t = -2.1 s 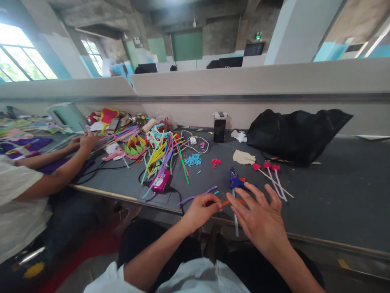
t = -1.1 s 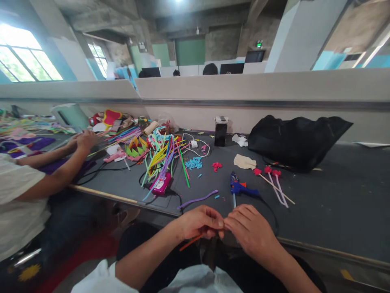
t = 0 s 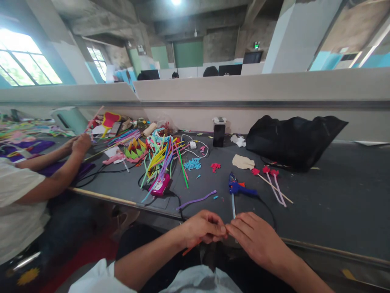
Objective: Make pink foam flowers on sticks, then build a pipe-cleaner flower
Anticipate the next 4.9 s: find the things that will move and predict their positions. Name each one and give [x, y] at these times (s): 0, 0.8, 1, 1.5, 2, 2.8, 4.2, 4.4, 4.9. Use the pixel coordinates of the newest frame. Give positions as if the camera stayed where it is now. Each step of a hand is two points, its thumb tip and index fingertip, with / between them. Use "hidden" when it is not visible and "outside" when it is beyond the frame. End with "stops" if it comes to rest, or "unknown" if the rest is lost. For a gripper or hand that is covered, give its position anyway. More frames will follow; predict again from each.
orange pipe cleaner: [200, 242] [229, 213] [229, 216] [229, 214] [231, 211] [230, 209] [229, 210] [230, 209] [226, 206]
left hand: [229, 232]/[224, 235] [231, 216]/[233, 220] [227, 221]/[227, 227] [228, 217]/[230, 224] [232, 211]/[233, 219] [229, 206]/[229, 218] [225, 214]/[226, 217] [227, 217]/[228, 222] [225, 207]/[228, 211]
right hand: [235, 232]/[226, 229] [239, 217]/[234, 216] [237, 221]/[232, 221] [242, 215]/[235, 212] [242, 215]/[238, 214] [238, 218]/[235, 220] [236, 213]/[233, 219] [235, 207]/[233, 210] [228, 214]/[226, 221]

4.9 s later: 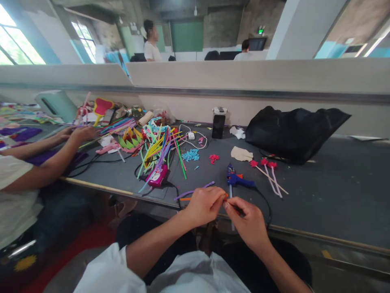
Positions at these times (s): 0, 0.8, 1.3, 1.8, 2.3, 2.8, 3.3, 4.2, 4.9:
orange pipe cleaner: [224, 197] [226, 200] [227, 198] [222, 199] [223, 201] [224, 198] [224, 202] [225, 196] [229, 205]
left hand: [223, 198]/[226, 202] [219, 208]/[222, 211] [224, 199]/[227, 203] [216, 201]/[220, 206] [218, 205]/[217, 211] [221, 199]/[223, 205] [218, 208]/[219, 211] [220, 197]/[224, 202] [222, 206]/[222, 212]
right hand: [226, 205]/[224, 212] [231, 199]/[229, 204] [230, 199]/[229, 206] [226, 200]/[225, 207] [230, 202]/[227, 205] [224, 203]/[224, 211] [230, 201]/[228, 207] [226, 201]/[223, 207] [230, 202]/[232, 205]

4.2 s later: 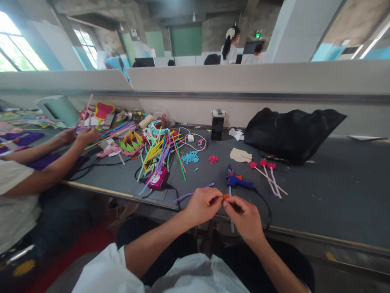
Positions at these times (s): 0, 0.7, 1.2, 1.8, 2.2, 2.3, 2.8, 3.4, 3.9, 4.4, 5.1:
orange pipe cleaner: [224, 197] [228, 206] [231, 210] [226, 206] [224, 213] [225, 213] [228, 214] [224, 207] [227, 209] [226, 214] [228, 213]
left hand: [220, 198]/[223, 203] [222, 207]/[221, 213] [226, 211]/[228, 214] [222, 206]/[227, 208] [225, 212]/[222, 213] [227, 212]/[223, 213] [228, 216]/[227, 217] [226, 203]/[221, 209] [224, 211]/[225, 210] [229, 216]/[225, 220] [227, 215]/[227, 218]
right hand: [225, 202]/[223, 208] [229, 203]/[231, 206] [228, 208]/[236, 215] [231, 201]/[230, 211] [229, 212]/[230, 218] [230, 211]/[231, 218] [230, 212]/[237, 221] [229, 210]/[229, 217] [230, 211]/[234, 220] [230, 215]/[230, 222] [232, 212]/[235, 220]

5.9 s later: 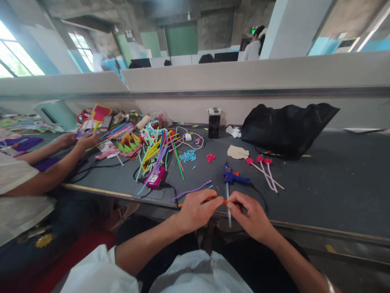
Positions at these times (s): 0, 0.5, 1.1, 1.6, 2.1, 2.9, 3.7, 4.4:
orange pipe cleaner: [224, 202] [223, 205] [221, 204] [223, 206] [222, 216] [226, 251] [200, 191] [197, 187]
left hand: [218, 205]/[223, 201] [220, 206]/[223, 208] [228, 212]/[222, 209] [224, 206]/[223, 211] [228, 222]/[220, 226] [229, 261]/[223, 262] [186, 195]/[186, 197] [183, 191]/[183, 195]
right hand: [229, 203]/[231, 211] [229, 206]/[229, 214] [230, 207]/[231, 214] [230, 208]/[230, 215] [228, 224]/[229, 231] [231, 256]/[229, 260] [215, 187]/[213, 189] [211, 180]/[211, 183]

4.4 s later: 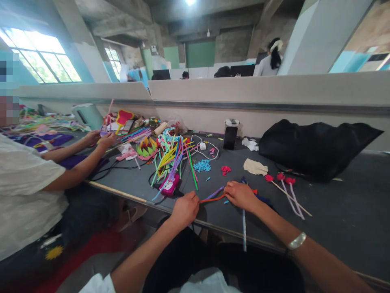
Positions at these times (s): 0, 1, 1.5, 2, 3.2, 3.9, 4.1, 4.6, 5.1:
orange pipe cleaner: [211, 199] [213, 186] stops
yellow pipe cleaner: hidden hidden hidden [151, 143] [277, 247] [227, 204] [233, 212] [220, 214] [228, 199]
mint green pipe cleaner: hidden hidden hidden [142, 167] [168, 177] [165, 181] stops
left hand: [198, 202]/[197, 206] [163, 155]/[162, 157] [164, 153]/[161, 153] [148, 147]/[146, 152] [190, 149]/[184, 142] [231, 205]/[231, 212] [237, 214]/[233, 219] [234, 206]/[234, 209] [235, 191]/[238, 193]
right hand: [227, 193]/[227, 197] [287, 230]/[287, 226] [283, 227]/[282, 225] [282, 228]/[280, 225] [261, 239]/[253, 237] [236, 221]/[231, 218] [250, 214]/[243, 200] [257, 204]/[250, 202] [236, 216]/[229, 215]

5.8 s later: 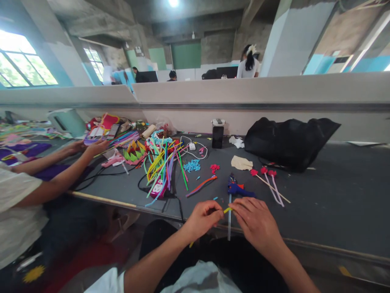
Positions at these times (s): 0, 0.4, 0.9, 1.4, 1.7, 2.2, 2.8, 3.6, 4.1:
yellow pipe cleaner: [221, 214] [225, 220] [201, 234] [202, 234] [198, 237] [229, 229] [231, 236] [230, 218] [229, 211]
left hand: [226, 213]/[224, 218] [230, 224]/[226, 227] [230, 224]/[225, 227] [232, 225]/[229, 231] [234, 226]/[228, 231] [229, 232]/[230, 239] [225, 245]/[226, 248] [234, 219]/[230, 223] [232, 212]/[231, 216]
right hand: [235, 212]/[228, 208] [231, 222]/[226, 225] [230, 223]/[228, 227] [234, 225]/[232, 232] [234, 226]/[232, 232] [234, 230]/[230, 234] [240, 242]/[242, 247] [237, 216]/[233, 217] [236, 211]/[232, 212]

